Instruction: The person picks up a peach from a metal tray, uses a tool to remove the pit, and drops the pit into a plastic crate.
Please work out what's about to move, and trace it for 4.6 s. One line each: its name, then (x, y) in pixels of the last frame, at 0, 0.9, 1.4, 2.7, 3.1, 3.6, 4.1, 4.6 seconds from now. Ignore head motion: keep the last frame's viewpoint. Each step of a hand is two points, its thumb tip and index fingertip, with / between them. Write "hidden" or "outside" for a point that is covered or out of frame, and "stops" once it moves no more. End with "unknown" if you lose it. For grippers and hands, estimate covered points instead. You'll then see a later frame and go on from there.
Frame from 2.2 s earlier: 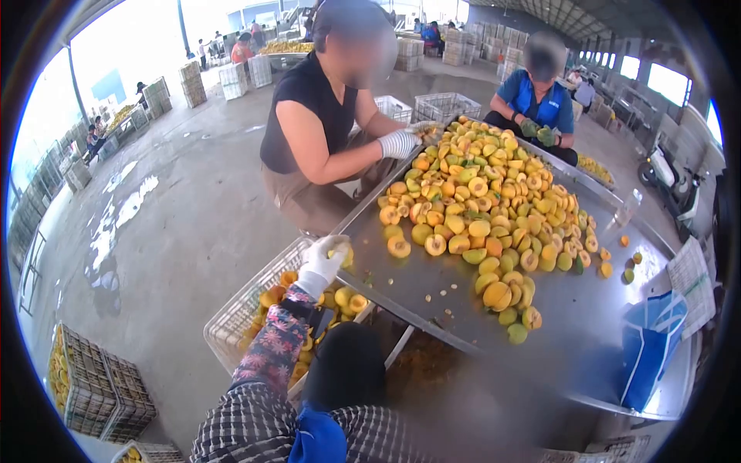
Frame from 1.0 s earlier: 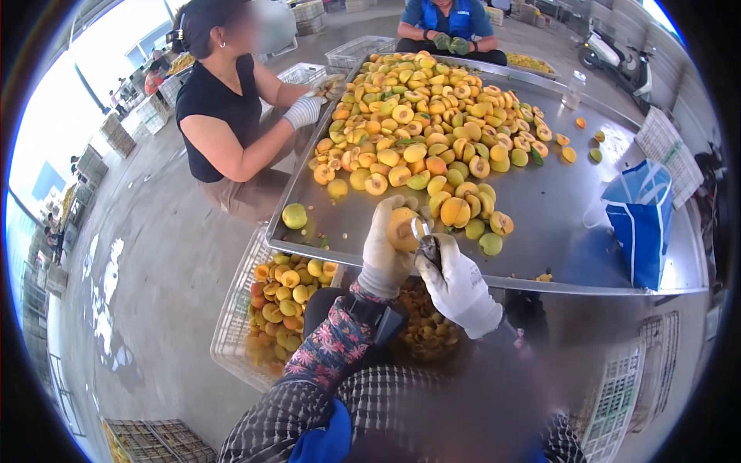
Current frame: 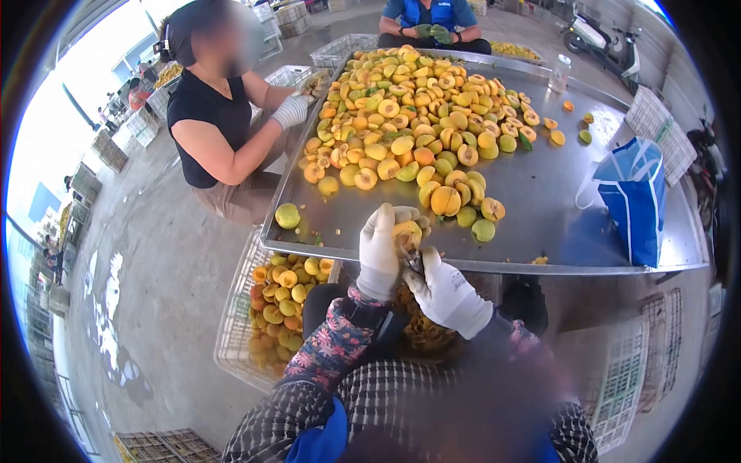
metal pitting tool: (413, 258) (437, 273) (458, 315) (487, 200) (479, 201) (435, 208) (419, 213) (416, 215)
yellow peach half: (406, 235) (436, 250) hidden hidden hidden hidden hidden hidden
orange-yellow peach half: (440, 200) (440, 200) (440, 200) (441, 214) (365, 207) (338, 205) stops
orange-yellow peach half: (453, 203) (453, 203) (453, 203) (461, 219) (465, 220) (413, 226) (409, 220) (410, 226)
left hand: (389, 206)/(409, 217) (434, 220)/(444, 231) (340, 229)/(328, 205) (447, 235)/(441, 192) (367, 220)/(368, 190) (382, 206)/(412, 199) (371, 199)/(390, 197) (382, 202)/(395, 202)
right hand: (410, 276)/(420, 260) (447, 275)/(434, 290) (458, 330)/(462, 311) (487, 210)/(469, 209) (490, 210)/(469, 208) (426, 225)/(425, 206) (418, 235)/(421, 224) (417, 236)/(420, 223)

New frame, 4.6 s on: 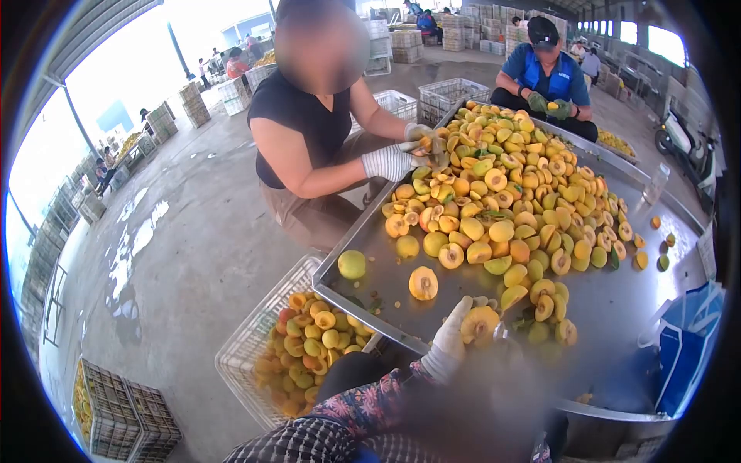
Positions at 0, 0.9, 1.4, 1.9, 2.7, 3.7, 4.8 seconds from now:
metal pitting tool: (500, 332) (486, 353) (479, 359) (475, 367) hidden hidden (506, 360)
orange-yellow peach half: (479, 325) (479, 332) (474, 340) (475, 347) (481, 370) hidden hidden
yellow peach half: (513, 297) (513, 297) (513, 297) (513, 297) (513, 297) (514, 309) (503, 337)
left hand: (468, 302)/(481, 305) (470, 307)/(489, 314) (468, 291)/(496, 325) (484, 306)/(493, 338) (497, 359)/(495, 368) (525, 308)/(521, 293) (489, 318)/(509, 306)
right hand: (492, 358)/(500, 341) (482, 364)/(493, 359) (475, 372)/(478, 370) (471, 381)/(473, 373) (487, 447)/(490, 441) (484, 444)/(493, 420) (501, 373)/(512, 366)

